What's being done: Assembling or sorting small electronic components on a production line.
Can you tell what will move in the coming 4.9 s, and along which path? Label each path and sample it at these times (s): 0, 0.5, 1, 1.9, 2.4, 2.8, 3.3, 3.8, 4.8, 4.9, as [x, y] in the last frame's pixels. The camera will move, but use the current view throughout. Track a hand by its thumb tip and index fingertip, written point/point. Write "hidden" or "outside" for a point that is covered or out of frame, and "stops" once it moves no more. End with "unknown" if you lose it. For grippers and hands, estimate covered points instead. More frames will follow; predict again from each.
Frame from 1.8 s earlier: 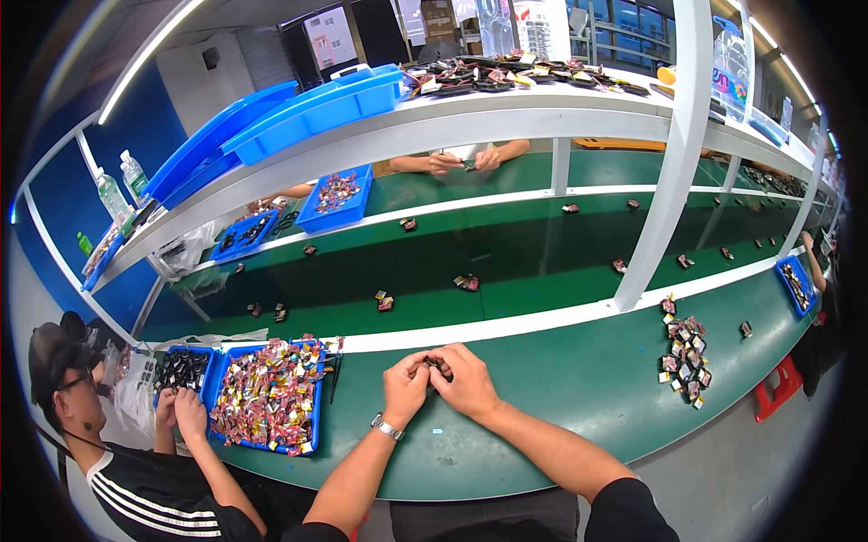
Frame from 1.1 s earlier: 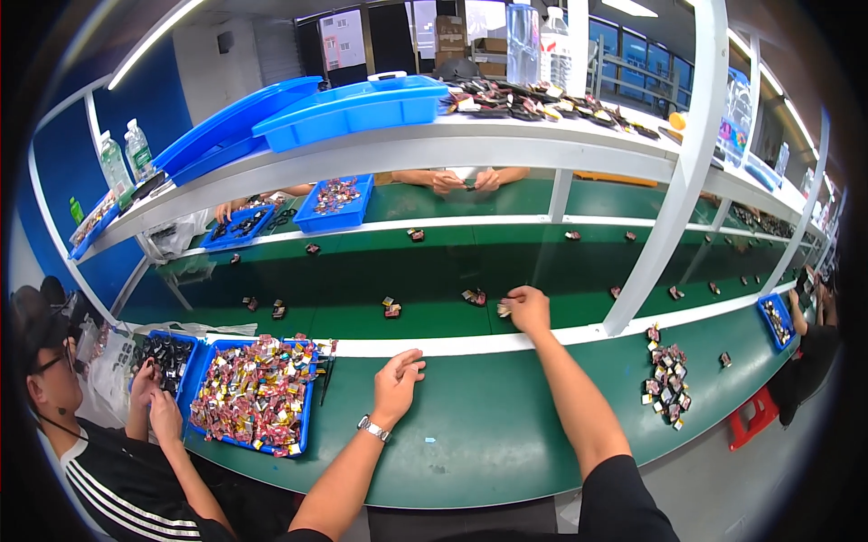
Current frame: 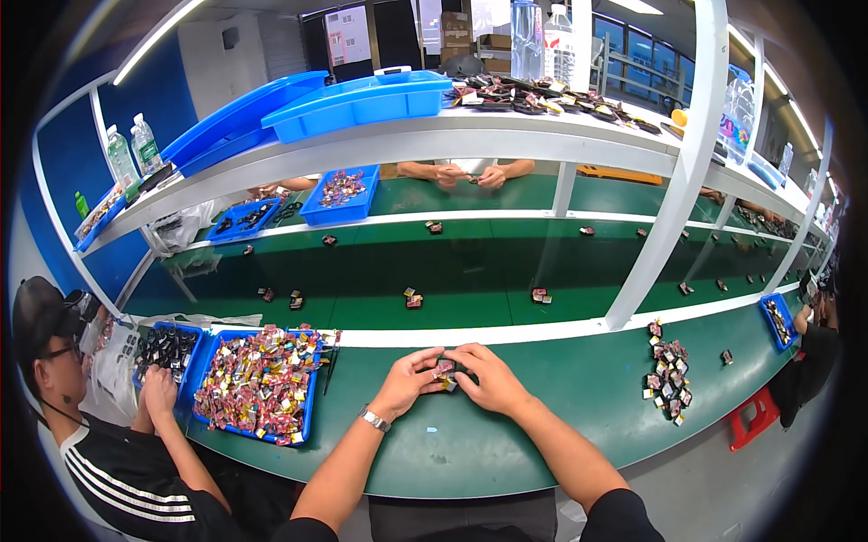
right hand: [456, 384]/[447, 357] [456, 382]/[454, 371] [453, 382]/[452, 377] [452, 378]/[449, 372] [448, 379]/[445, 371] [446, 380]/[441, 370] [447, 379]/[443, 368] stops

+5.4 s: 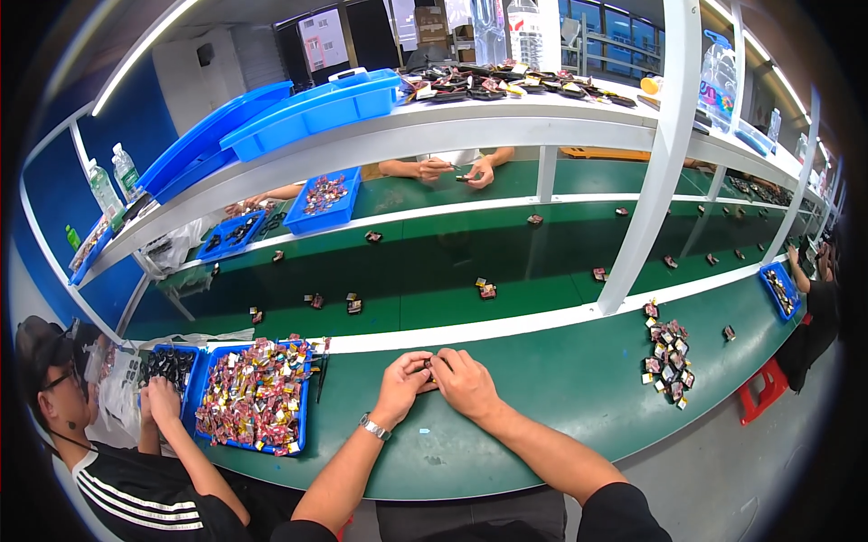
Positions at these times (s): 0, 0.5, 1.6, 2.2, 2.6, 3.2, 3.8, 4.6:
small black component with pink circuit and yellow tag: [430, 367] [437, 365] [545, 282] stops
small black component with pink circuit and yellow tag: [486, 289] [486, 289] [441, 339] [413, 371] [411, 376] [433, 369] stops
left hand: [426, 371]/[431, 356] [425, 371]/[428, 354] [411, 353]/[423, 349] [428, 372]/[437, 356] [430, 380]/[435, 359] [426, 372]/[433, 362] [422, 370]/[428, 363] [418, 367]/[423, 356]
right hand: [438, 372]/[437, 362] [439, 372]/[438, 362] [460, 349]/[461, 311] [447, 381]/[441, 372] [439, 376]/[439, 373] [435, 379]/[435, 372] [433, 379]/[429, 372] [433, 375]/[427, 365]

